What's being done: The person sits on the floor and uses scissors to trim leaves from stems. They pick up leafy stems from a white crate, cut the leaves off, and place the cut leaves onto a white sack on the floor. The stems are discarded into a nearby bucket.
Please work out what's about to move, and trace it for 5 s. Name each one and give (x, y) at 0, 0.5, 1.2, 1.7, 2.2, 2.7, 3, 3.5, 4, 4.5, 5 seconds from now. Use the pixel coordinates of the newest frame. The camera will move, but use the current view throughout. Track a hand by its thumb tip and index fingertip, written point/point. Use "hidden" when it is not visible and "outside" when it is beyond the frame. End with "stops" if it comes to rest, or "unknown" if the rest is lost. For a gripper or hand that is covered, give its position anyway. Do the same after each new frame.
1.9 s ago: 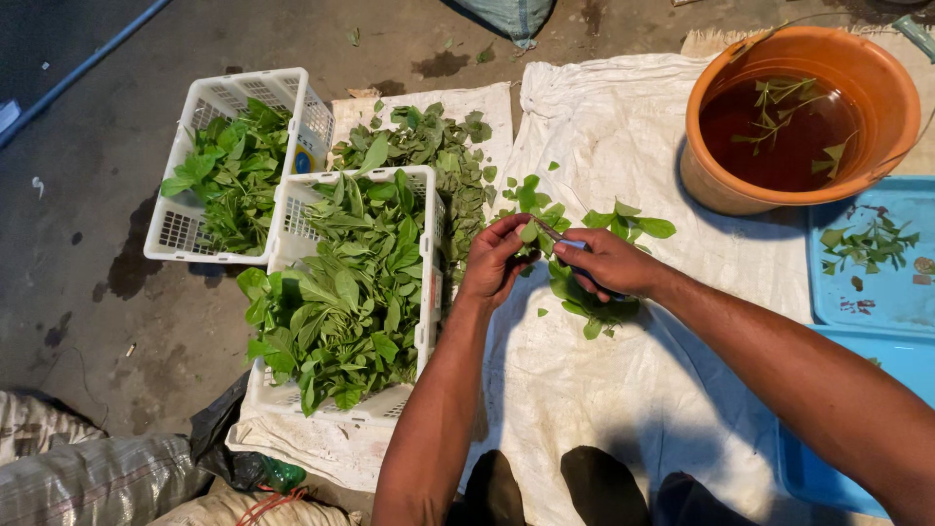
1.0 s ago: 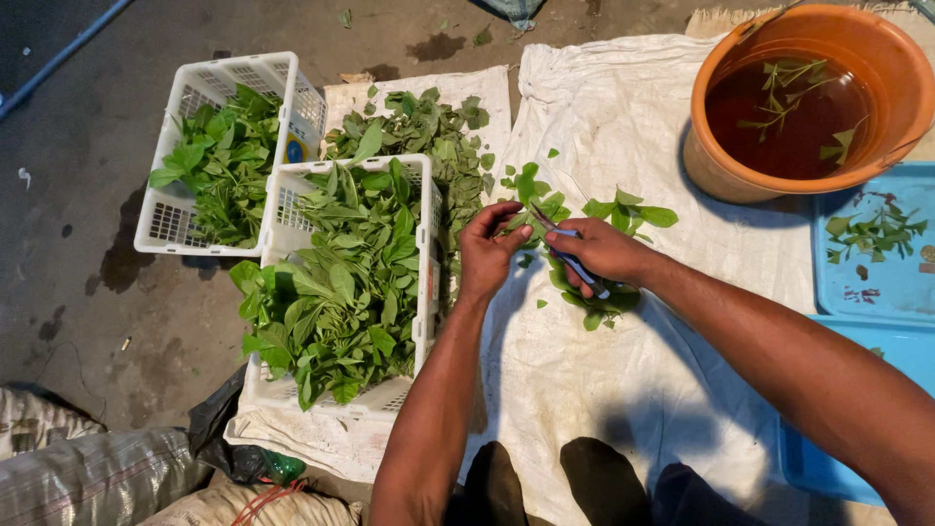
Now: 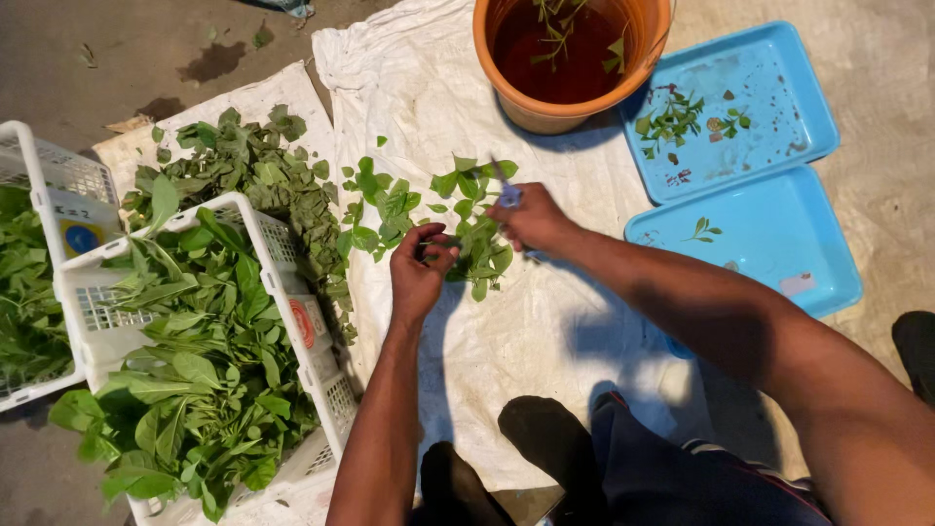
blue-handled scissors: (508, 193) (664, 150) (525, 235) (510, 236) (457, 229) (427, 229) (420, 229) (417, 229) (420, 229) (429, 246) (428, 236)
leafy green sprig: (484, 213) (618, 173) hidden hidden hidden hidden hidden hidden hidden hidden hidden
leafy green sprig: hidden hidden (471, 258) (459, 253) (386, 227) (348, 232) (356, 228) (362, 230) (384, 238) (388, 244) (391, 242)
left hand: (455, 251)/(444, 227) (459, 240)/(455, 231) (481, 274)/(467, 285) (462, 264)/(460, 262) (401, 235)/(401, 232) (361, 234)/(364, 227) (367, 232)/(365, 224) (376, 237)/(378, 229) (394, 251)/(398, 237) (383, 247)/(384, 240) (379, 247)/(374, 244)
right hand: (478, 208)/(486, 214) (629, 150)/(630, 153) (510, 250)/(523, 255) (498, 253)/(506, 251) (451, 244)/(468, 236) (422, 243)/(442, 234) (416, 245)/(437, 235) (414, 241)/(433, 230) (418, 239)/(433, 222) (429, 265)/(440, 256) (432, 247)/(442, 225)

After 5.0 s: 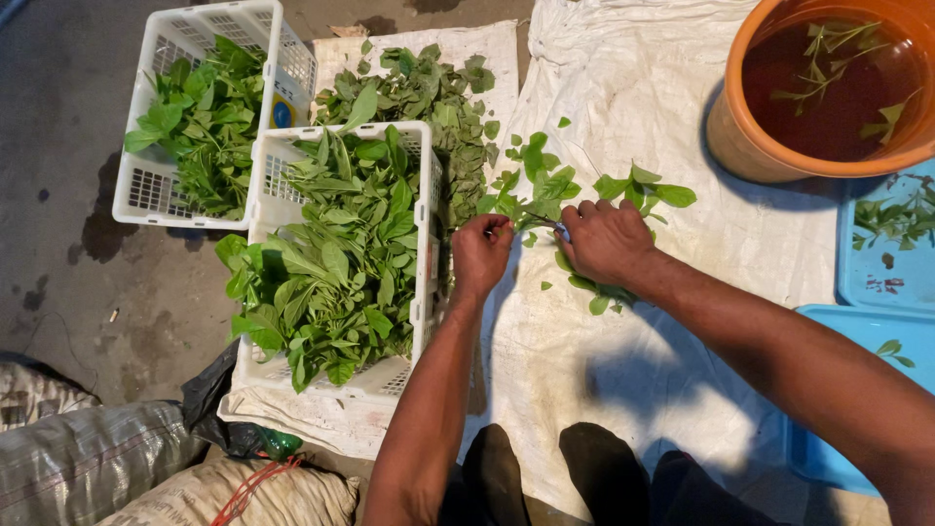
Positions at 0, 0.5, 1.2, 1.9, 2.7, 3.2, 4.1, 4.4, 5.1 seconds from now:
blue-handled scissors: (561, 229) (556, 225) (620, 245) (700, 274) (603, 257) (561, 220) (578, 210) (578, 218) (577, 232)
leafy green sprig: (523, 221) (535, 225) (593, 244) hidden hidden hidden hidden hidden hidden
leafy green sprig: hidden hidden hidden (587, 275) (536, 221) (527, 208) (524, 213) (532, 217) (542, 227)
left hand: (511, 221)/(506, 216) (527, 229)/(526, 231) (583, 248)/(587, 245) (580, 300)/(564, 303) (543, 241)/(541, 241) (530, 221)/(527, 221) (508, 220)/(506, 216) (522, 232)/(525, 228) (536, 242)/(537, 236)
right hand: (561, 241)/(579, 225) (558, 237)/(573, 218) (593, 251)/(594, 251) (673, 279)/(673, 284) (588, 264)/(602, 272) (548, 228)/(567, 233) (568, 223)/(583, 216) (575, 235)/(581, 224) (576, 246)/(586, 234)

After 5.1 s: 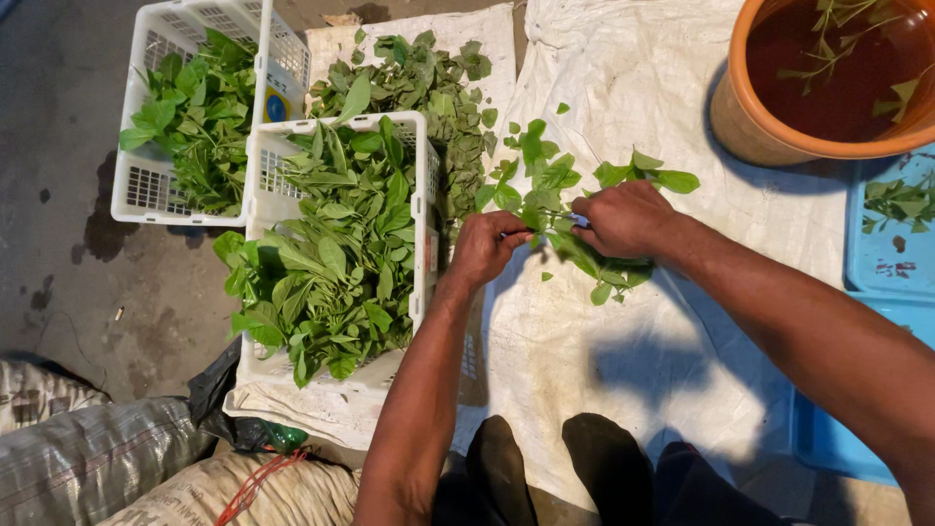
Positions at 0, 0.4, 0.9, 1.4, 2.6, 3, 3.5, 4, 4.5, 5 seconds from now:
blue-handled scissors: (579, 221) (583, 219) (588, 216) (597, 216) (592, 233) (588, 217) (738, 242) (722, 264) (639, 270) (664, 241)
leafy green sprig: (542, 216) (544, 221) (546, 225) (542, 217) (559, 211) (560, 212) (707, 235) hidden hidden hidden
left hand: (536, 232)/(537, 225) (530, 227)/(532, 224) (533, 234)/(536, 227) (527, 224)/(524, 216) (549, 204)/(542, 204) (547, 205)/(541, 207) (650, 297)/(644, 292) (595, 279)/(584, 284) (594, 274)/(588, 280) (578, 273)/(583, 272)
right hand: (577, 235)/(587, 223) (583, 237)/(589, 223) (587, 235)/(590, 219) (592, 232)/(604, 221) (579, 236)/(588, 257) (573, 222)/(585, 233) (697, 243)/(698, 247) (691, 275)/(694, 278) (625, 285)/(635, 289) (646, 256)/(651, 256)

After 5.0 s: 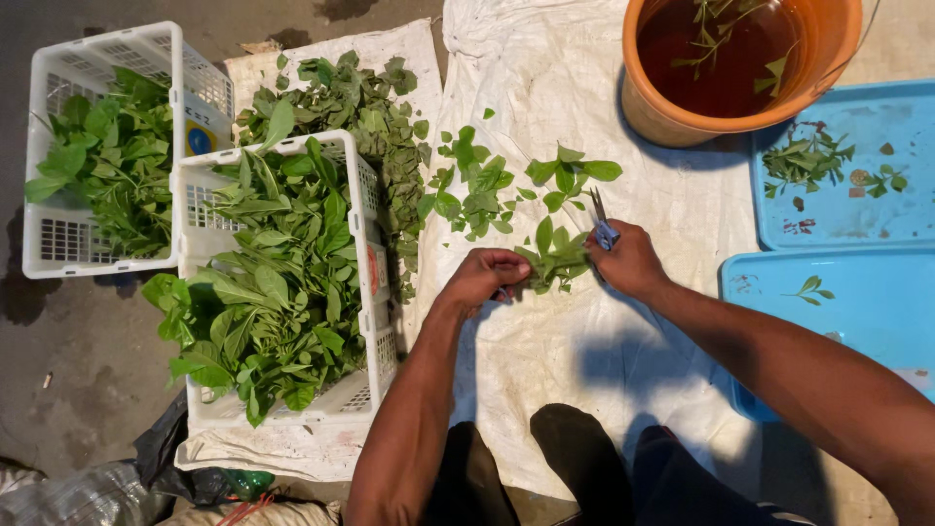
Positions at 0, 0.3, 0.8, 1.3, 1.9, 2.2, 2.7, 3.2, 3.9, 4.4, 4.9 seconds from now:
blue-handled scissors: (603, 229) (569, 235) (505, 204) (512, 208) (521, 207) (559, 205) (720, 198) (659, 231) (554, 207) (573, 204) (545, 205)
leafy green sprig: (542, 259) (494, 212) (459, 205) (463, 205) (494, 222) (535, 220) (674, 199) hidden hidden hidden hidden
large-leaved green sprig: hidden (538, 265) (538, 265) (538, 265) (538, 265) (538, 265) (555, 249) (546, 258) (519, 213) (528, 207) (508, 218)
left hand: (528, 271)/(533, 269) (490, 228)/(491, 220) (451, 217)/(448, 208) (451, 218)/(453, 210) (478, 239)/(484, 232) (499, 251)/(504, 249) (549, 262)/(544, 283) (560, 297)/(557, 297) (525, 253)/(526, 255) (519, 254)/(521, 251) (522, 260)/(523, 254)
right hand: (589, 246)/(594, 245) (554, 245)/(565, 248) (497, 218)/(514, 213) (506, 218)/(524, 213) (525, 223)/(529, 213) (544, 229)/(549, 229) (685, 203)/(682, 204) (637, 238)/(635, 242) (529, 225)/(534, 224) (536, 223)/(552, 193) (517, 234)/(529, 197)

